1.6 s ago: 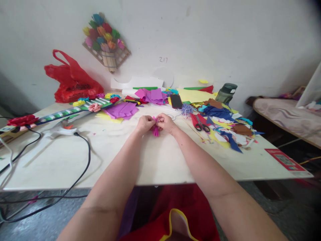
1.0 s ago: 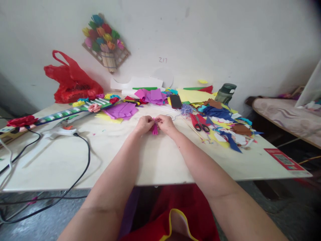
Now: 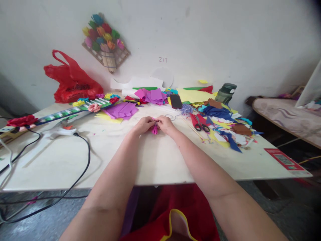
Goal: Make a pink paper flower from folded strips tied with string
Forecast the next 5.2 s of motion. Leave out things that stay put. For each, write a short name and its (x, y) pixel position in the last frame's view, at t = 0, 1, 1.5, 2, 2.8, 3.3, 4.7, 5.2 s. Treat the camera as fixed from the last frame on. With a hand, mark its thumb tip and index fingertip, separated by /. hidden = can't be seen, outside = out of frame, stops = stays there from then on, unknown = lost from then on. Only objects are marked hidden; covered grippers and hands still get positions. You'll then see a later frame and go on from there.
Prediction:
folded pink paper strip bundle: (155, 126) (155, 125) (155, 126) (155, 126) (155, 126) (155, 126) (158, 120) (161, 118)
pale lavender string: (173, 118) (173, 119) hidden hidden (156, 123) (156, 122) (157, 118) (158, 117)
left hand: (157, 123)/(154, 125) (157, 123)/(154, 126) (156, 124)/(153, 125) (156, 123)/(154, 125) (156, 122)/(153, 125) (157, 123)/(153, 125) (156, 117)/(152, 124) (156, 113)/(151, 119)
right hand: (158, 123)/(153, 123) (158, 126)/(157, 127) (159, 127)/(156, 128) (158, 127)/(156, 128) (161, 124)/(159, 125) (160, 125)/(161, 126) (163, 113)/(164, 116) (164, 110)/(167, 114)

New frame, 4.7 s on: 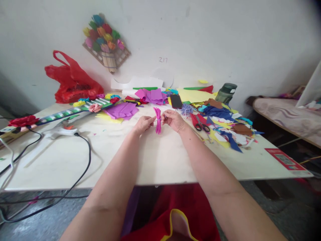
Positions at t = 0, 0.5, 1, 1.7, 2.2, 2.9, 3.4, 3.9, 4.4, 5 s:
folded pink paper strip bundle: (159, 120) (161, 118) (160, 120) (159, 120) (158, 122) (155, 126) (161, 125) (158, 123) (157, 125) (157, 128)
left hand: (157, 118)/(152, 124) (157, 113)/(152, 119) (156, 110)/(152, 118) (150, 108)/(147, 117) (155, 114)/(151, 118) (158, 123)/(159, 123) (160, 124)/(160, 122) (159, 116)/(155, 119) (158, 115)/(154, 117) (158, 114)/(154, 118)
right hand: (163, 113)/(164, 116) (165, 110)/(168, 114) (162, 112)/(167, 115) (164, 109)/(165, 112) (163, 112)/(164, 114) (163, 112)/(163, 114) (161, 113)/(160, 115) (159, 118)/(159, 112) (156, 122)/(155, 115) (154, 123)/(155, 122)

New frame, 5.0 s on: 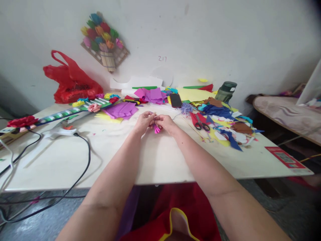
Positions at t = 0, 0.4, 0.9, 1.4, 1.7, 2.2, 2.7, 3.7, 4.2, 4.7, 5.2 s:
left hand: (157, 113)/(154, 117) (156, 113)/(153, 118) (151, 112)/(153, 115) (151, 113)/(152, 118) (148, 111)/(149, 115) (151, 111)/(151, 113) (151, 108)/(151, 111) (158, 116)/(156, 121) (150, 112)/(150, 117) (149, 111)/(149, 111) (153, 112)/(154, 111)
right hand: (154, 122)/(154, 121) (155, 121)/(156, 121) (154, 123)/(155, 123) (153, 123)/(154, 124) (153, 125)/(153, 124) (152, 127)/(152, 128) (151, 124)/(154, 127) (160, 116)/(158, 114) (160, 119)/(156, 118) (154, 123)/(153, 122) (151, 124)/(155, 126)

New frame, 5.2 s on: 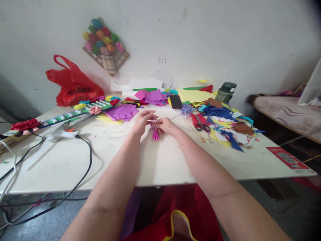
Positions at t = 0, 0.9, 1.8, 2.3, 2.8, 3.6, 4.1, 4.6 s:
folded pink paper strip bundle: (155, 131) (157, 127) (156, 124) (156, 126) (154, 124) (154, 125) (156, 124) (154, 120)
left hand: (154, 113)/(154, 113) (159, 121)/(153, 124) (154, 119)/(153, 121) (156, 124)/(157, 119) (158, 125)/(157, 120) (157, 121)/(158, 124) (158, 123)/(156, 122) (155, 122)/(155, 120)
right hand: (152, 125)/(155, 128) (158, 119)/(158, 122) (157, 121)/(160, 120) (156, 121)/(160, 120) (156, 120)/(159, 119) stops

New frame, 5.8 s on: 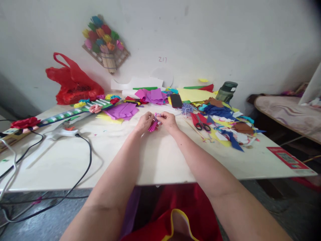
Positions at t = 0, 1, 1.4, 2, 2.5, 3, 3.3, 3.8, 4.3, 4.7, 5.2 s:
folded pink paper strip bundle: (154, 124) (155, 119) (156, 122) (158, 123) (157, 128) (156, 127) (158, 123) (160, 116) (159, 117) stops
left hand: (156, 115)/(153, 118) (148, 112)/(147, 114) (151, 114)/(145, 117) (150, 115)/(150, 116) (151, 110)/(154, 118) (156, 118)/(154, 119) (154, 115)/(152, 116) (151, 114)/(151, 115) (149, 108)/(149, 113) (158, 113)/(157, 121) (160, 117)/(157, 123)
right hand: (156, 117)/(158, 118) (160, 111)/(160, 116) (156, 113)/(161, 119) (157, 113)/(161, 120) (156, 121)/(154, 122) (161, 118)/(158, 113) (157, 115)/(157, 122) (160, 114)/(160, 117) (158, 117)/(158, 117) (156, 118)/(155, 119) (158, 120)/(158, 119)

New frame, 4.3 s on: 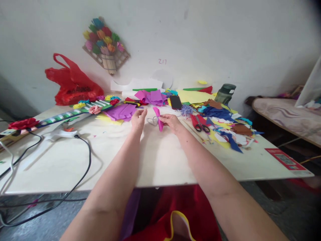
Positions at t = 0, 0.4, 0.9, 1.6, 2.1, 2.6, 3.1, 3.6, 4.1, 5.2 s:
pale lavender string: (153, 120) (155, 122) (157, 122) (157, 121) (156, 121) (156, 121) (157, 120) (160, 121) (160, 120) (173, 117)
left hand: (149, 110)/(149, 114) (158, 115)/(157, 122) (160, 118)/(157, 124) (158, 116)/(154, 122) (158, 116)/(154, 120) (158, 118)/(156, 117) (159, 116)/(156, 123) (160, 121)/(159, 125) (159, 122)/(160, 122) (161, 120)/(157, 126)
right hand: (158, 118)/(157, 118) (156, 120)/(155, 120) (157, 121)/(157, 120) (158, 123)/(157, 120) (156, 123)/(156, 125) (155, 121)/(156, 124) (156, 120)/(158, 121) (158, 118)/(162, 121) (159, 118)/(162, 120) (191, 115)/(194, 115)

